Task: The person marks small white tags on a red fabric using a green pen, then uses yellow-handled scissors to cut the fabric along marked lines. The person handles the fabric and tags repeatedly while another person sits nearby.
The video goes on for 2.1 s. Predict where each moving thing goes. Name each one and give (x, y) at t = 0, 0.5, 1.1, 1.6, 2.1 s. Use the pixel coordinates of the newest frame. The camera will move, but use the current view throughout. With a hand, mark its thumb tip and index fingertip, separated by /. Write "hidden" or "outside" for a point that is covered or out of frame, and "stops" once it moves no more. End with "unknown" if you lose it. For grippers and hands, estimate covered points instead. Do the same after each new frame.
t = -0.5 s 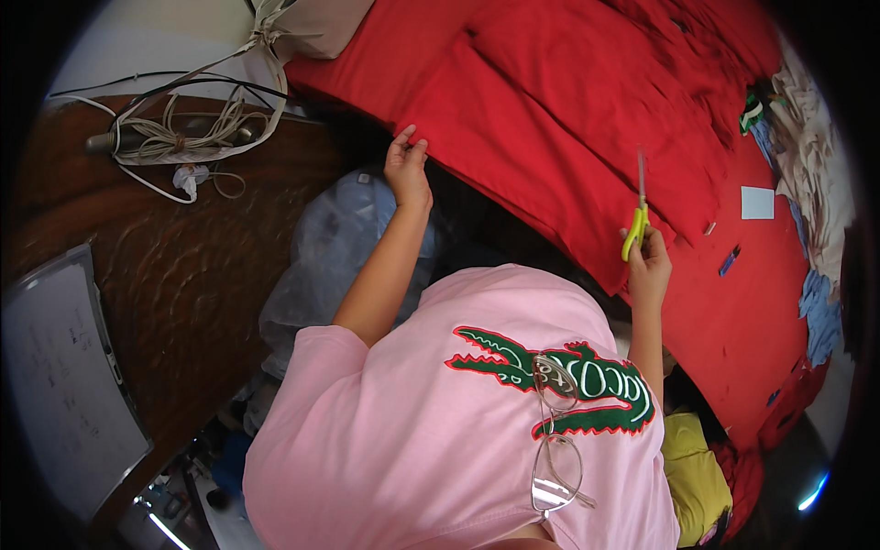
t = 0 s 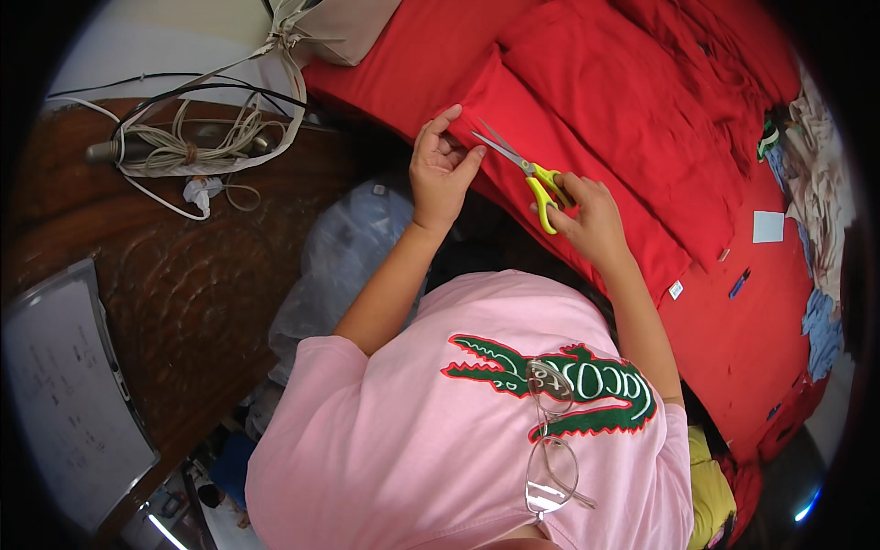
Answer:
yellow-handled scissors: (535, 176) (530, 167) (531, 165) (532, 169) (556, 194)
red fabric garment with white tag: (602, 144) (600, 136) (605, 139) (603, 141) (628, 156)
left hand: (480, 150)/(455, 107) (485, 144)/(458, 96) (487, 131)/(467, 98) (489, 138)/(464, 103) (512, 148)/(495, 109)
right hand: (545, 208)/(557, 186) (545, 197)/(551, 179) (539, 196)/(556, 184) (539, 198)/(552, 186) (548, 226)/(566, 216)

